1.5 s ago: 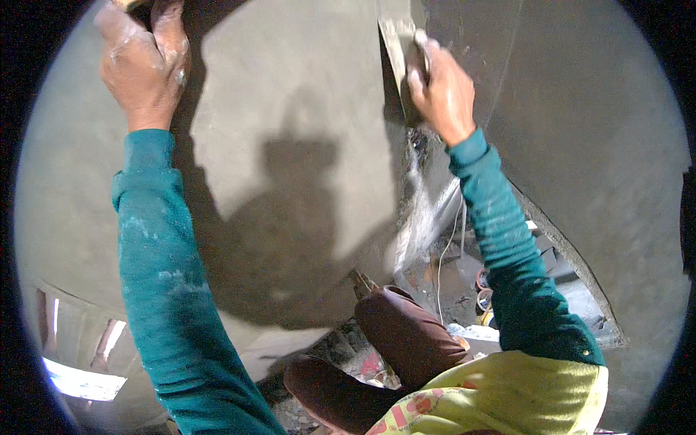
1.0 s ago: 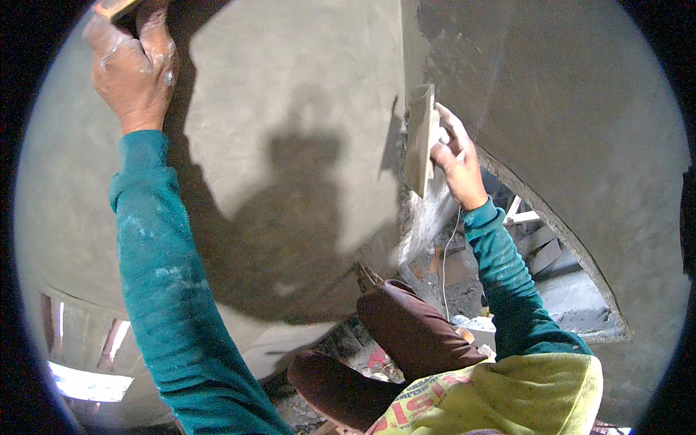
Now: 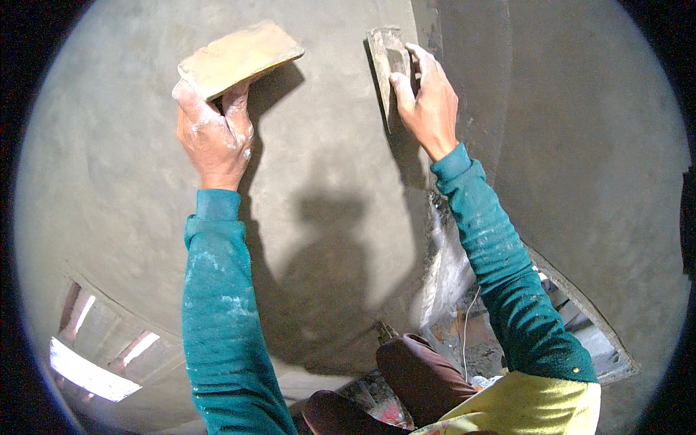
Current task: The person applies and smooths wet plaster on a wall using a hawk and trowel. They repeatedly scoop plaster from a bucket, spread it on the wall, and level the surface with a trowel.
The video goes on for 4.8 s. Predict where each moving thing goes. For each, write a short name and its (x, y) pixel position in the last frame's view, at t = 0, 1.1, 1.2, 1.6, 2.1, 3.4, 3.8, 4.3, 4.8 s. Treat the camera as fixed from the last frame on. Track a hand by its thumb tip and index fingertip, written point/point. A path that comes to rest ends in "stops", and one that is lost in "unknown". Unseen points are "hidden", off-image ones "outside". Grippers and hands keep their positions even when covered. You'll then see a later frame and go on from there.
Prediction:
rectangular steel finishing trowel: (389, 76) hidden hidden (350, 2) (381, 68) hidden hidden outside (375, 5)
left hand: (239, 83)/(197, 69) (245, 79)/(195, 77) (245, 78)/(193, 76) (231, 79)/(202, 79) (246, 77)/(195, 76) (258, 76)/(205, 70) stops
right hand: (395, 77)/(408, 50) outside outside outside (414, 71)/(388, 47) outside outside outside (405, 6)/outside

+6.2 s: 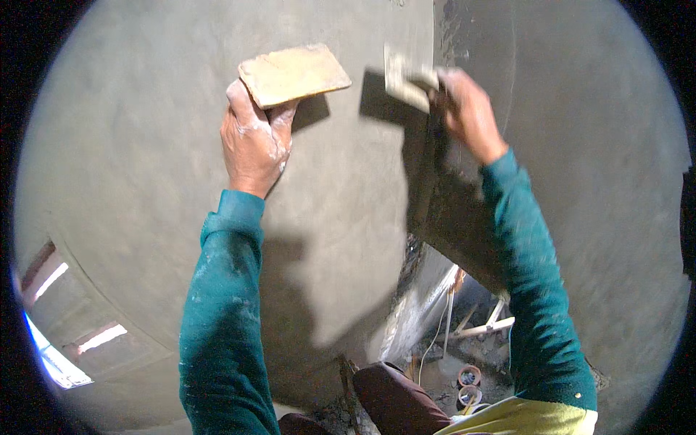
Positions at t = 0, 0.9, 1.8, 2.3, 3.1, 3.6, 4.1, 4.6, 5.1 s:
wooden plastering float: (294, 75) (286, 69) (289, 73) (293, 66) (298, 71) (271, 71) (246, 72) (269, 69) (281, 276)
rectangular steel finishing trowel: (411, 83) (389, 151) hidden hidden (417, 67) (407, 156) (395, 222) (394, 272) (418, 230)
left hand: (297, 99)/(257, 77) (287, 94)/(245, 81) (293, 95)/(248, 80) (287, 90)/(252, 78) (286, 93)/(260, 113) (283, 93)/(254, 110) (266, 91)/(238, 107) (265, 93)/(233, 84) (282, 293)/(257, 274)
right hand: (439, 102)/(437, 78) (422, 144)/(416, 129) outside outside (439, 73)/(435, 57) (433, 160)/(428, 143) (418, 229)/(407, 213) (407, 284)/(405, 265) (418, 252)/(408, 230)

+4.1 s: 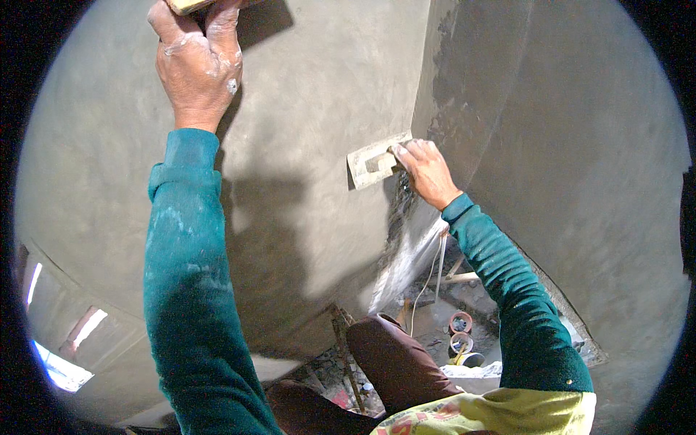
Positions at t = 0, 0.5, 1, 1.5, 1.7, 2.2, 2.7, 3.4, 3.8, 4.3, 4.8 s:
wooden plastering float: (196, 4) outside (244, 230) (285, 293) (284, 306) (271, 315) (258, 311) (244, 319) (265, 315) (281, 308) (200, 17)
rectangular steel finishing trowel: (380, 160) (381, 216) (407, 167) (340, 219) (319, 269) (308, 307) (301, 352) (322, 293) (311, 312) (342, 309) (448, 131)
left hand: (218, 17)/(190, 45) (214, 20)/(180, 18) (246, 251)/(216, 231) (295, 307)/(270, 299) (294, 317)/(271, 308) (286, 331)/(261, 310) (277, 325)/(254, 316) (252, 334)/(223, 316) (268, 330)/(236, 306) (279, 317)/(265, 298) (168, 34)/(157, 26)
right hand: (407, 168)/(393, 150) (396, 228)/(393, 207) (408, 193)/(395, 167) (350, 238)/(335, 218) (337, 274)/(316, 257) (337, 284)/(301, 288) (329, 333)/(299, 332) (340, 293)/(308, 273) (323, 311)/(300, 303) (357, 307)/(321, 311) (459, 135)/(443, 114)

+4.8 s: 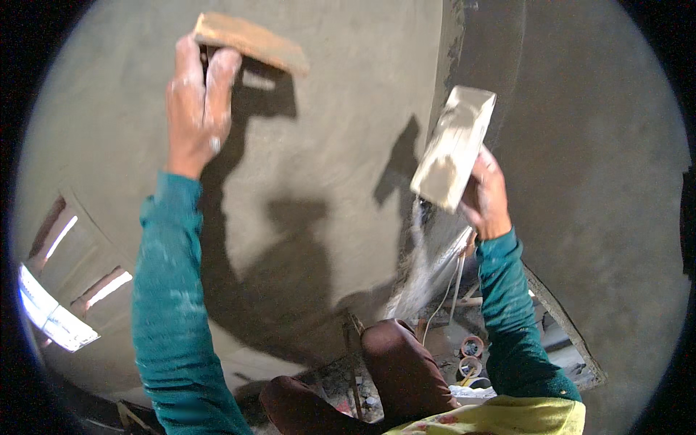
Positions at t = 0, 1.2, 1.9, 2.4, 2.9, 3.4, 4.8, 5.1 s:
wooden plastering float: (250, 43) (242, 40) (259, 70) (260, 72) (261, 78) (238, 40) (236, 52) (238, 46)
rectangular steel finishing trowel: (454, 148) (467, 23) (476, 119) (453, 80) (436, 68) (428, 97) (417, 177) (429, 88)
left hand: (226, 55)/(214, 45) (238, 48)/(216, 31) (216, 44)/(220, 37) (219, 42)/(216, 36) (247, 36)/(232, 24) (222, 47)/(207, 31) (217, 58)/(203, 41) (220, 51)/(207, 34)
right hand: (462, 151)/(450, 133) (479, 24)/(473, 19) (482, 118)/(478, 108) (453, 79)/(462, 74) (432, 69)/(445, 64) (430, 98)/(447, 79) (418, 188)/(435, 168) (437, 87)/(454, 66)

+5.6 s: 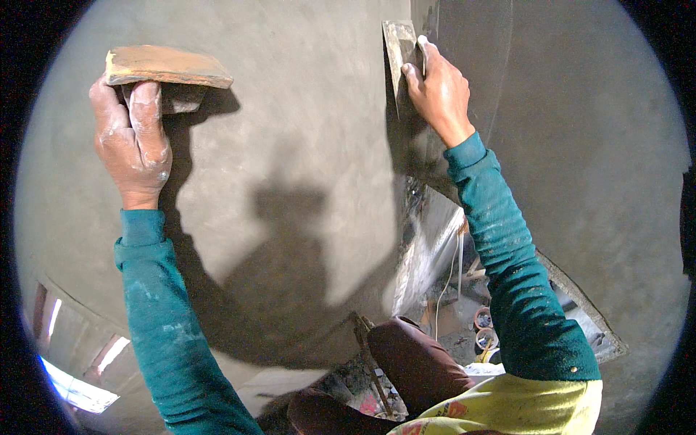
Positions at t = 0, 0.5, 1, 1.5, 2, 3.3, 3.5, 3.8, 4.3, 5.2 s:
wooden plastering float: (167, 67) (166, 66) (168, 69) (162, 75) (175, 68) (169, 75) (179, 66) (187, 64) (209, 70) (196, 87)
rectangular steel finishing trowel: (401, 67) (401, 140) (401, 59) (393, 45) (408, 157) (314, 83) (414, 71) (431, 70) (418, 57) (434, 61)
left hand: (144, 80)/(131, 68) (143, 78)/(130, 66) (146, 81)/(130, 64) (136, 88)/(128, 73) (157, 82)/(139, 64) (149, 86)/(135, 70) (164, 77)/(143, 59) (150, 76)/(140, 62) (153, 72)/(144, 56) (148, 71)/(146, 51)
right hand: (408, 67)/(424, 41) (408, 149)/(421, 124) (408, 59)/(426, 32) (398, 49)/(415, 26) (412, 164)/(428, 141) (333, 81)/(341, 41) (420, 62)/(431, 38) (436, 68)/(445, 48) (422, 51)/(436, 34) (441, 57)/(449, 38)

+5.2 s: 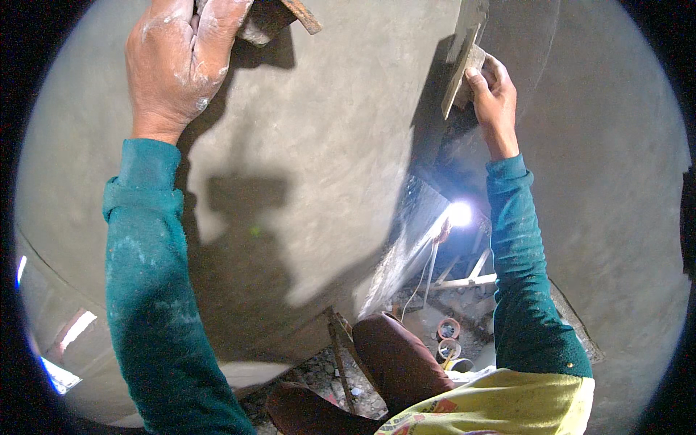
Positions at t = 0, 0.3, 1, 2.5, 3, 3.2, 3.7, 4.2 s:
wooden plastering float: (285, 12) (284, 12) (258, 1) outside (200, 7) (192, 9) (212, 6) (219, 4)
rectangular steel finishing trowel: (462, 72) (455, 55) (387, 80) (428, 86) (420, 77) (412, 114) (425, 130) (427, 88)
left hand: outside outside outside (197, 2)/outside (172, 14)/(166, 3) (158, 13)/(158, 8) (187, 5)/outside (193, 4)/outside
right hand: (471, 70)/(479, 55) (461, 51)/(474, 39) (401, 81)/(411, 51) (440, 92)/(459, 75) (427, 84)/(445, 67) (413, 124)/(430, 105) (430, 144)/(450, 124) (434, 90)/(454, 73)

